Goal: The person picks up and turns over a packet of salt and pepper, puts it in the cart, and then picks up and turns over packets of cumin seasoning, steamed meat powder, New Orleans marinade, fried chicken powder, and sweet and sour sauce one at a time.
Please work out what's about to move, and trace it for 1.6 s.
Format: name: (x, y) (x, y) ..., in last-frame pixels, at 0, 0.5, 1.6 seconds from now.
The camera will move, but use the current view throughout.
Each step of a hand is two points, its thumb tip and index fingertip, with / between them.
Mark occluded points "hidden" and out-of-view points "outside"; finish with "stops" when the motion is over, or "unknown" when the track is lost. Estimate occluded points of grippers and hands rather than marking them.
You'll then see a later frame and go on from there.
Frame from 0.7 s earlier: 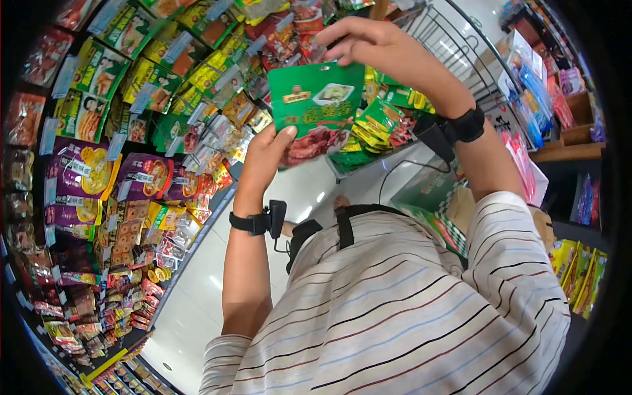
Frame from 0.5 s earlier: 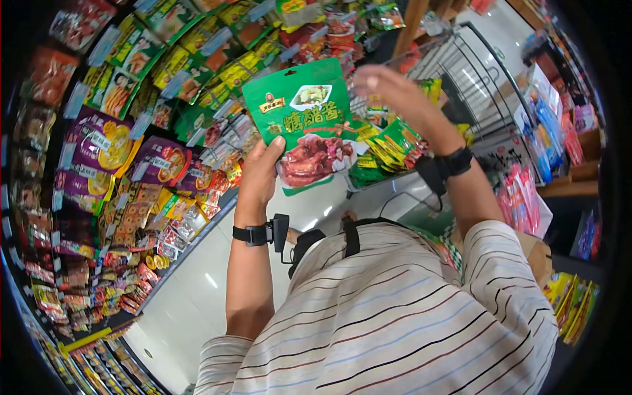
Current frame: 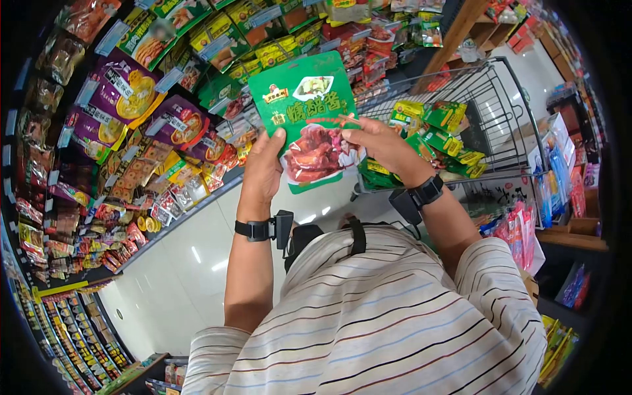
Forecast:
green sweet and sour sauce packet: (309, 121) (316, 125) (304, 142)
left hand: (280, 130)/(287, 119) (289, 142)/(292, 127) (285, 166)/(285, 148)
right hand: (345, 132)/(333, 125) (350, 135)/(341, 131) (337, 149)/(330, 146)

